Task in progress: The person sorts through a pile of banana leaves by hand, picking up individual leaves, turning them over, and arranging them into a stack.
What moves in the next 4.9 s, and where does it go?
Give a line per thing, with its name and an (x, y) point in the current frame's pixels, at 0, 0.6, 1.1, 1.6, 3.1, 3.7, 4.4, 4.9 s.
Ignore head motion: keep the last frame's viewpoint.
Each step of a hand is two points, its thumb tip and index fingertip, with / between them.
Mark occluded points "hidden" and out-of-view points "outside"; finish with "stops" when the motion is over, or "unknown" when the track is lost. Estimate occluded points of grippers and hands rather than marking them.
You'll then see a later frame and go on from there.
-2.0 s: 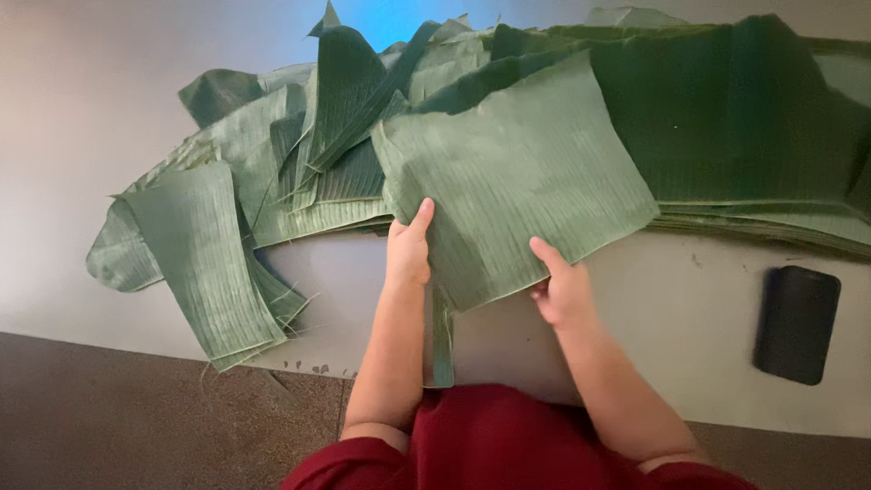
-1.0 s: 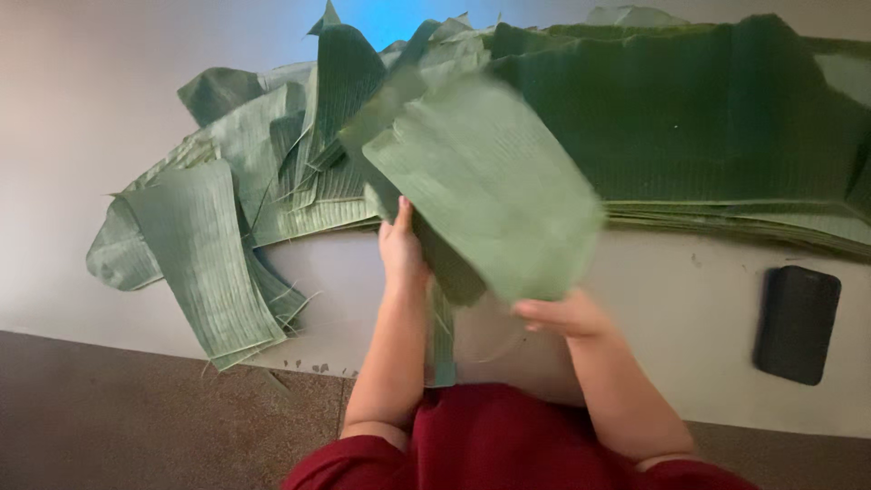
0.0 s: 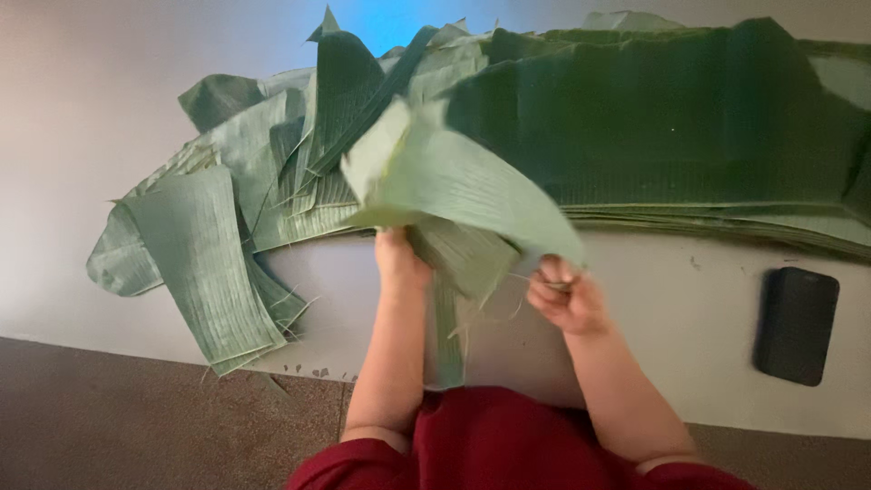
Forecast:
bundle of banana leaf pieces: (449, 197) (448, 203) (436, 190) (527, 245) (547, 214) (193, 237) (205, 280) (205, 280)
narrow banana leaf strip: (446, 333) (446, 333) (446, 333) (446, 333) (446, 333) (446, 333) (482, 236) (355, 99)
left hand: (394, 210)/(401, 194) (387, 204)/(408, 192) (413, 209)/(407, 190) (517, 260)/(514, 243) (491, 271)/(476, 239) (188, 263)/(170, 240) (511, 242)/(513, 239) (387, 117)/(402, 117)
right hand: (581, 278)/(570, 287) (494, 288)/(495, 255) (486, 295)/(499, 285) (543, 253)/(543, 237) (544, 240)/(546, 218) (494, 285)/(493, 266) (501, 259)/(507, 247) (516, 300)/(503, 316)

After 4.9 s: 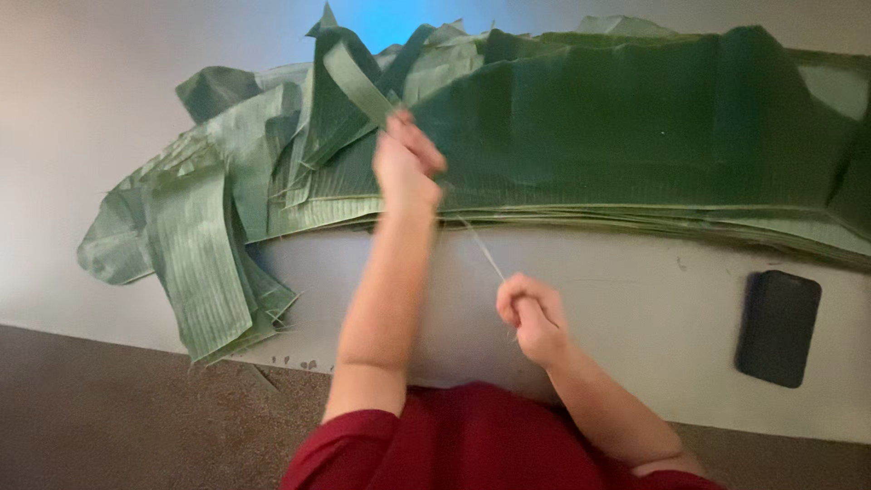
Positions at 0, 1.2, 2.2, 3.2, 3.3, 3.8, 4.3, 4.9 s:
narrow banana leaf strip: (365, 93) (347, 113) stops
long banana leaf: (640, 125) (664, 121) (525, 98) (721, 124) (718, 108) (676, 161) (656, 178) (661, 192)
bundle of banana leaf pieces: hidden hidden hidden (514, 120) (463, 97) (454, 158) (450, 171) (402, 158)
left hand: (393, 115)/(407, 115) (478, 220)/(468, 167) (260, 119)/(233, 73) (495, 152)/(484, 139) (475, 163)/(470, 140) (439, 181)/(438, 174) (437, 190)/(442, 185) (398, 181)/(405, 180)
right hand: (517, 295)/(504, 311) (737, 200)/(756, 147) outside (713, 175)/(711, 161) (702, 178)/(690, 172) (529, 226)/(521, 213) (537, 241)/(524, 237) (538, 248)/(542, 267)

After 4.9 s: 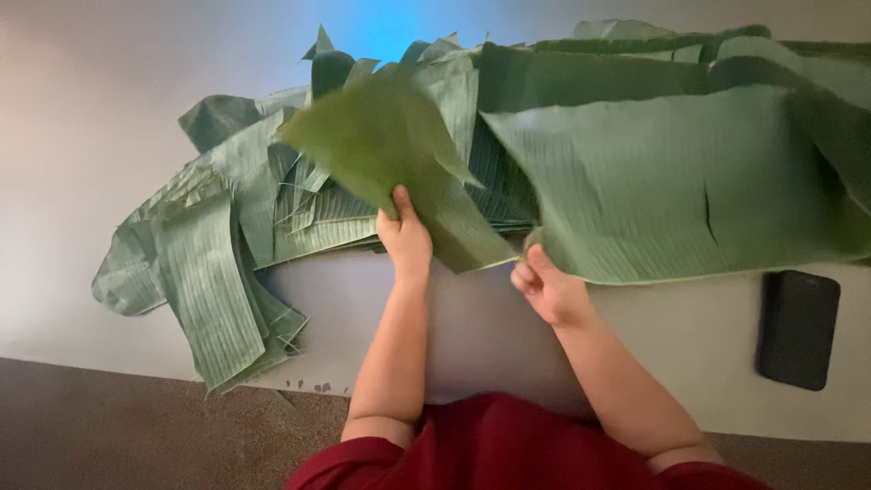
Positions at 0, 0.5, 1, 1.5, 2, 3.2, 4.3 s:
long banana leaf: (660, 188) (660, 196) (648, 205) (617, 209) (606, 193) (618, 161) (530, 175)
bundle of banana leaf pieces: (401, 163) (396, 180) (391, 169) (300, 187) (416, 153) (453, 209) (423, 203)
thin dark banana leaf strip: hidden hidden hidden (400, 303) (474, 307) stops
left hand: (399, 186)/(405, 185) (396, 196)/(396, 200) (383, 185)/(368, 197) (325, 186)/(324, 167) (422, 193)/(430, 192) (406, 192)/(418, 183) (437, 192)/(441, 183)
right hand: (541, 248)/(545, 266) (544, 301)/(543, 281) (554, 249)/(526, 254) (486, 283)/(456, 280) (517, 271)/(516, 268) (577, 233)/(563, 245) (559, 225)/(542, 221)

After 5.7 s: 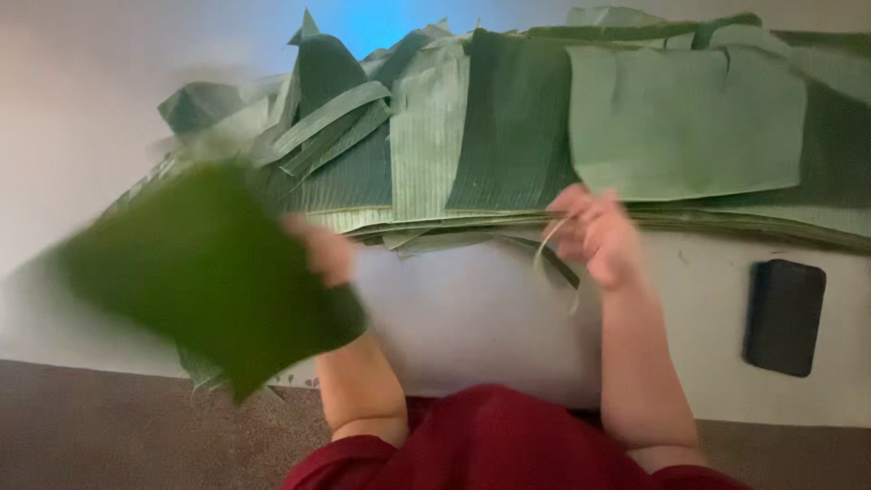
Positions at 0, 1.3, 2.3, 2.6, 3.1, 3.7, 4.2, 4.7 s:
long banana leaf: (683, 122) (683, 122) (683, 122) (683, 122) (683, 122) (602, 134) (507, 177) (633, 172)
bundle of banana leaf pieces: (204, 272) (192, 186) (179, 279) stops
banana leaf strip: hidden (655, 276) (302, 92) (294, 102) (301, 119) stops
left hand: (306, 260)/(315, 231) (191, 215)/(154, 199) (311, 123)/(281, 95) (327, 156)/(275, 131) (575, 154)/(537, 112) (480, 190)/(485, 190) (431, 180)/(432, 167) (372, 169)/(368, 158)
right hand: (610, 194)/(568, 209) (682, 243)/(646, 249) (551, 209)/(548, 193) (572, 206)/(572, 179) (578, 208)/(578, 181) (554, 201)/(523, 217) (540, 211)/(531, 213) (602, 207)/(575, 198)

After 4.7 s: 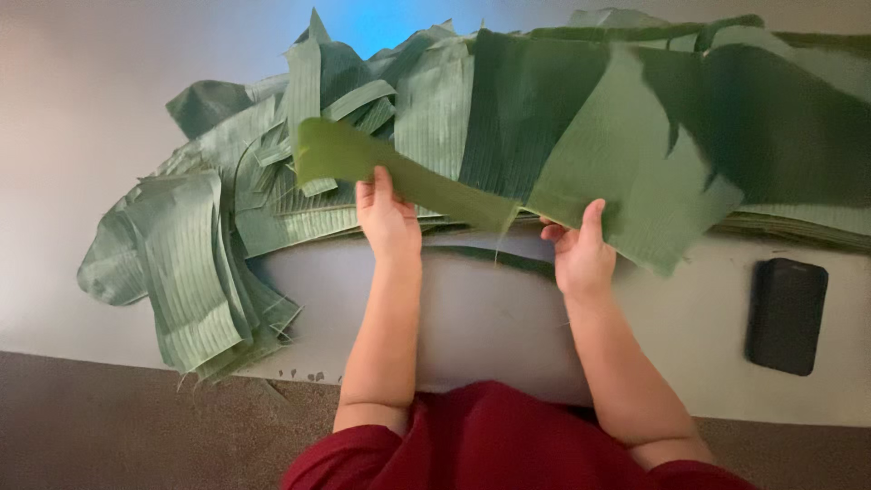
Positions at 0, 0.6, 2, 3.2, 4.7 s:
long banana leaf: (633, 170) (548, 148) (610, 246) (599, 120) (448, 134)
banana leaf strip: (395, 174) (311, 141) (322, 144) stops
pale banana leaf piece: hidden hidden (465, 192) (484, 110) (421, 133)
left hand: (375, 172)/(370, 161) (376, 136)/(367, 125) (435, 198)/(438, 188) (528, 166)/(517, 131) (432, 164)/(434, 160)
right hand: (602, 207)/(575, 199) (535, 219)/(522, 216) (565, 230)/(563, 233) (541, 169)/(559, 175) (491, 237)/(487, 247)

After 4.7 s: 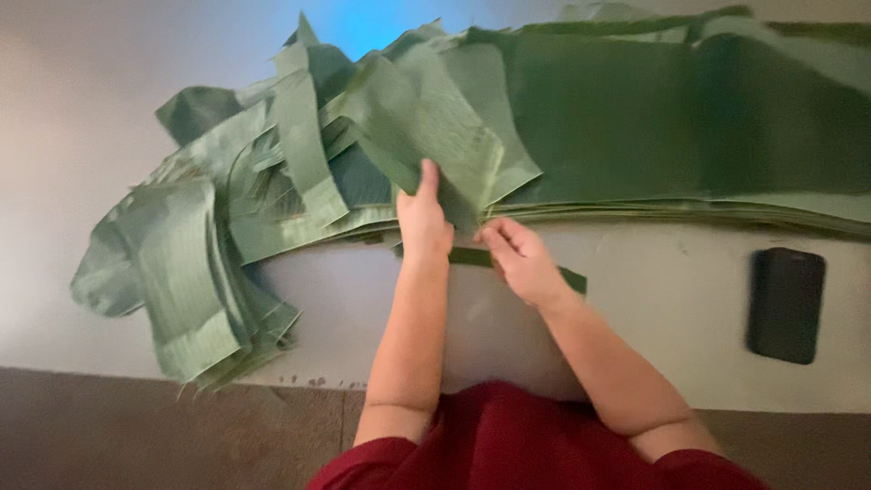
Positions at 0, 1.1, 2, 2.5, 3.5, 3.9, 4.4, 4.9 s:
long banana leaf: (442, 129) (452, 111) (192, 293) stops
thin dark banana leaf strip: (474, 257) (474, 257) (477, 239) (516, 336) hidden hidden hidden hidden
pale banana leaf piece: (415, 129) (310, 147) stops
large dark banana leaf: (633, 120) (633, 120) (633, 120) (633, 120) (633, 120) (558, 135) (550, 140) (544, 147)
left hand: (427, 160)/(429, 157) (424, 138)/(407, 101) (487, 277)/(488, 243) (458, 285)/(460, 237) (484, 185)/(468, 167) (463, 193)/(466, 189) (464, 187)/(471, 184) (479, 191)/(484, 187)
right hand: (487, 232)/(484, 243) (517, 303)/(524, 241) (504, 265)/(493, 257) (596, 370)/(585, 373) (503, 220)/(470, 238) (533, 215)/(539, 197) (549, 229)/(528, 228) (561, 228)/(526, 216)

